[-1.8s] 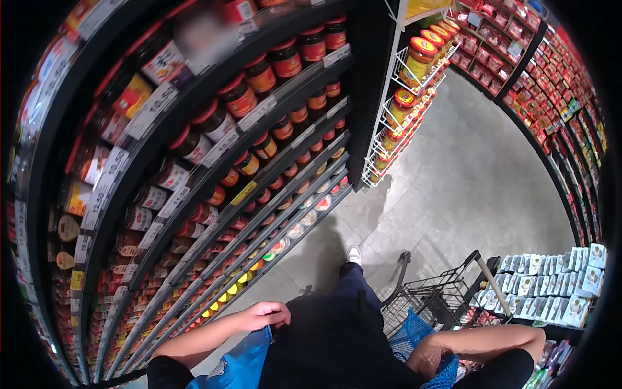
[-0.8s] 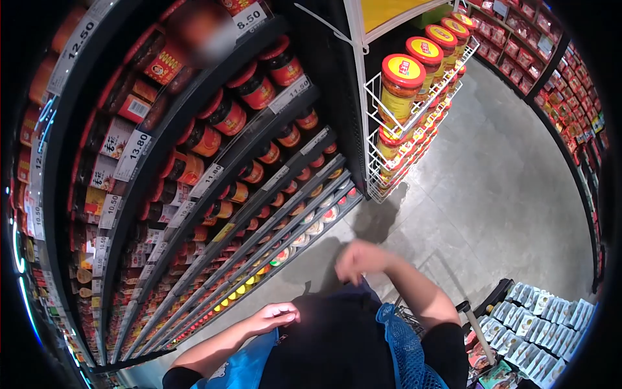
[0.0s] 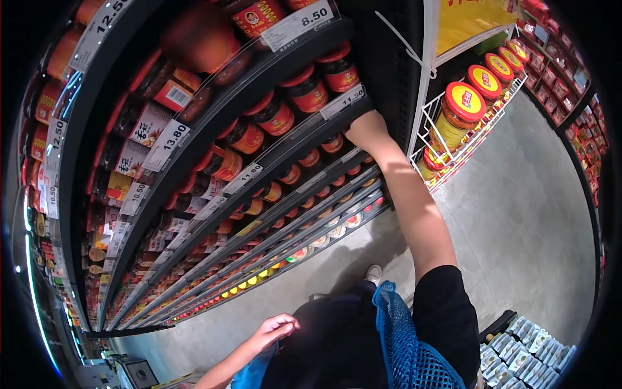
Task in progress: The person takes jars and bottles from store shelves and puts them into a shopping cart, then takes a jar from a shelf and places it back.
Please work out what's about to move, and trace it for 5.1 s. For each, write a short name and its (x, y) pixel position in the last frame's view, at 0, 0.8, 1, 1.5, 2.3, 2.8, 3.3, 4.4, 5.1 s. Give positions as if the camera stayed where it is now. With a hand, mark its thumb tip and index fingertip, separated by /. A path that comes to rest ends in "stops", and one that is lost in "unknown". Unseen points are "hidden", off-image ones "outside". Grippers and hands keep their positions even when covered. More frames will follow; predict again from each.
dark sauce jar with red lid and yellow-orange label: (354, 129) (358, 134) (358, 139) (371, 157) outside (414, 376) (420, 371) (419, 374) (425, 376)
wire shopping cart: (405, 365) (405, 365) (405, 365) (405, 365) (405, 365) (405, 365) (405, 365) (431, 379) (440, 370)
left hand: (291, 327)/(298, 328) (300, 327)/(307, 325) (300, 327)/(306, 325) (297, 321)/(302, 319) (336, 336)/(335, 338) (389, 349)/(390, 346) (459, 364)/(476, 366) stops
right hand: (346, 128)/(349, 120) (355, 146)/(361, 122) (357, 149)/(361, 122) (368, 180)/(377, 153) outside (412, 376)/(420, 382) (418, 371)/(425, 377) (419, 372)/(426, 380) (417, 368)/(427, 374)

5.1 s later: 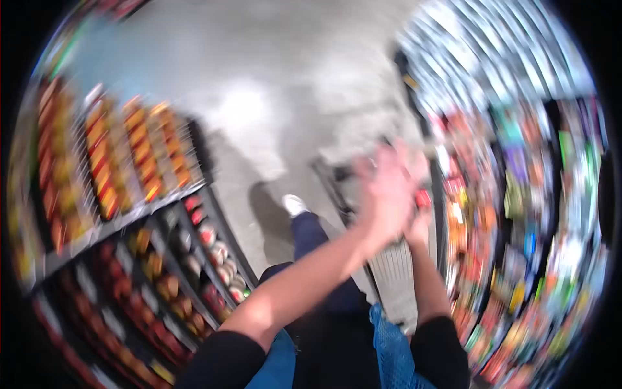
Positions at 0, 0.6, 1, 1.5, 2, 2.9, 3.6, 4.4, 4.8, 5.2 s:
sauce jar with red-and-white lid and white label: hidden outside outside outside outside outside outside (439, 234) (437, 227) (441, 227)
wire shopping cart: (389, 233) outside outside outside outside outside outside outside (414, 233) (423, 235)
left hand: (398, 190)/(410, 161) (243, 348)/(245, 342) (237, 376)/(237, 371) (246, 377)/(247, 370) (247, 378)/(248, 373) (244, 378)/(245, 374) (284, 355)/(285, 351) (369, 265)/(364, 258) (363, 265)/(360, 257) (361, 265)/(358, 258)
right hand: (400, 216)/(418, 201) (123, 351)/(118, 340) outside outside outside outside outside (419, 232)/(429, 220) (416, 227)/(424, 215) (414, 226)/(426, 213)

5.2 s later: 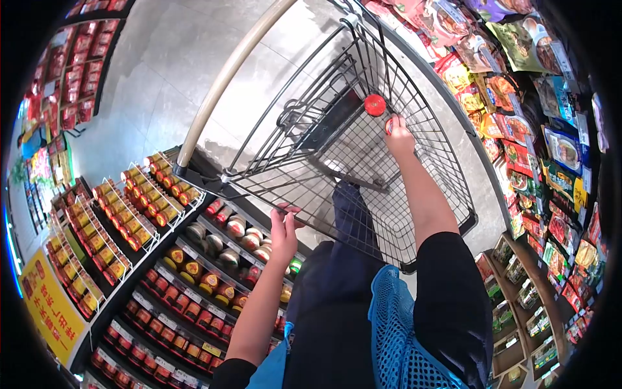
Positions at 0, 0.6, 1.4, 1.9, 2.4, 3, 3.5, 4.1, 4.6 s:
sauce jar with red-and-white lid and white label: (391, 126) (387, 139) stops
orange sauce jar with black lid and green label: (256, 375) (256, 375) (256, 375) (256, 375) (258, 376) (254, 373) (254, 377) outside outside
wire shopping cart: (352, 151) (246, 252) outside stops
left hand: (289, 214)/(288, 206) (293, 212)/(289, 204) (328, 339)/(333, 337) (325, 352)/(326, 349) (328, 357)/(329, 354) (325, 355)/(326, 352) (324, 351)/(325, 348) (323, 350)/(321, 348) outside
right hand: (388, 136)/(394, 114) (376, 208)/(380, 201) (300, 262)/(307, 253) outside (265, 385)/(257, 385) (259, 381)/(251, 382) (263, 384)/(254, 384) outside outside

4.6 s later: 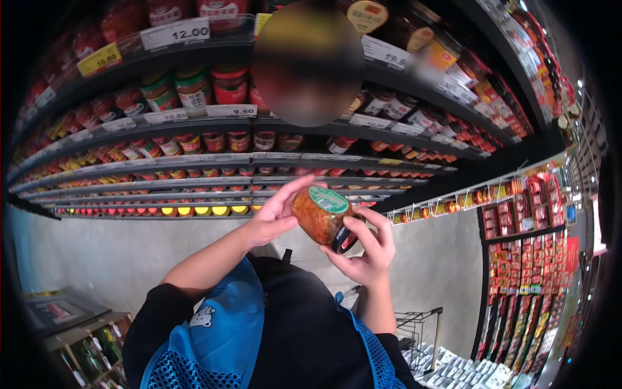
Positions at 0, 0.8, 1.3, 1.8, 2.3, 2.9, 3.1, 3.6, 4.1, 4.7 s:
orange sauce jar with black lid and green label: (327, 217) (348, 278) (389, 344) (356, 371) (345, 366) (340, 360) stops
wire shopping cart: (413, 340) (413, 340) (413, 340) (413, 340) (413, 340) (381, 355) (382, 355) (403, 352) (369, 327) (369, 327)
left hand: (298, 218)/(311, 179) (344, 262)/(349, 283) (376, 318)/(370, 325) (381, 338)/(376, 335) (382, 336)/(377, 338) (373, 332)/(367, 334) (371, 332)/(366, 333) (364, 327)/(361, 324) (308, 290)/(308, 291) (195, 233)/(203, 234)
right hand: (324, 244)/(348, 218) (369, 272)/(371, 264) (390, 350)/(400, 345) (358, 369)/(361, 374) (346, 363)/(347, 369) (341, 357)/(343, 363) (340, 356)/(342, 362) (336, 350)/(337, 360) (360, 340)/(365, 346) (244, 147)/(253, 137)

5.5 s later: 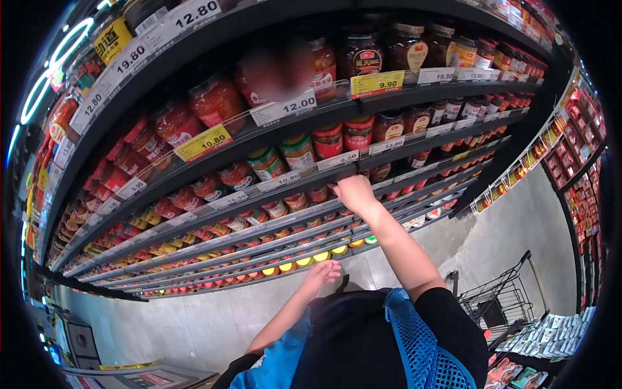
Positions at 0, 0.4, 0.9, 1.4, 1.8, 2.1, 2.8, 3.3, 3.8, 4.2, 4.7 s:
red-labeled jar with red-and-yellow lid: (335, 188) (339, 187) (341, 191) (345, 201) (380, 238) (468, 320) (458, 370) (457, 367) (458, 367) (460, 369) (469, 366)
left hand: (329, 264)/(336, 263) (336, 256)/(343, 257) (340, 266)/(347, 269) (345, 273)/(351, 278) (354, 285)/(358, 291) (376, 306)/(375, 312) (441, 332)/(436, 336) (438, 337)/(432, 340) (438, 339)/(432, 343) (439, 341)/(434, 343) (450, 331)/(445, 335)
right hand: (334, 188)/(335, 181) (336, 193)/(342, 184) (341, 202)/(342, 183) (348, 215)/(345, 192) (374, 252)/(388, 232) (454, 324)/(473, 324) (451, 368)/(459, 370) (450, 365)/(458, 367) (451, 364)/(458, 367) (451, 364)/(459, 366) (469, 348)/(481, 345)

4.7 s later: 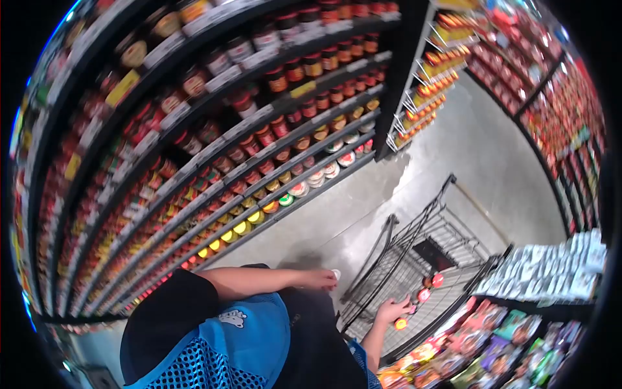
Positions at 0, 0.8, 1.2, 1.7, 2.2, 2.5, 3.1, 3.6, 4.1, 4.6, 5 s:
jar with yellow-green label and red-and-yellow lid: (155, 181) (155, 181) (155, 181) (156, 184) (151, 187) (150, 189) (171, 211) (332, 274) (393, 336) (386, 334) (388, 333)
left hand: (336, 283)/(335, 288) (199, 239)/(207, 240) (170, 232)/(177, 232) (175, 234)/(182, 235) (185, 241)/(191, 243) (189, 249)/(194, 250) (191, 242)/(202, 245) (294, 258)/(312, 265) (377, 296)/(379, 305) (372, 298)/(372, 306) unknown
right hand: (395, 301)/(411, 296) (178, 206)/(175, 199) (141, 195)/(140, 181) (144, 188)/(145, 180) (142, 197)/(137, 179) (143, 199)/(135, 183) (161, 221)/(162, 198) (324, 284)/(348, 271) (391, 333)/(404, 337) (385, 330)/(394, 337) (388, 329)/(397, 336)

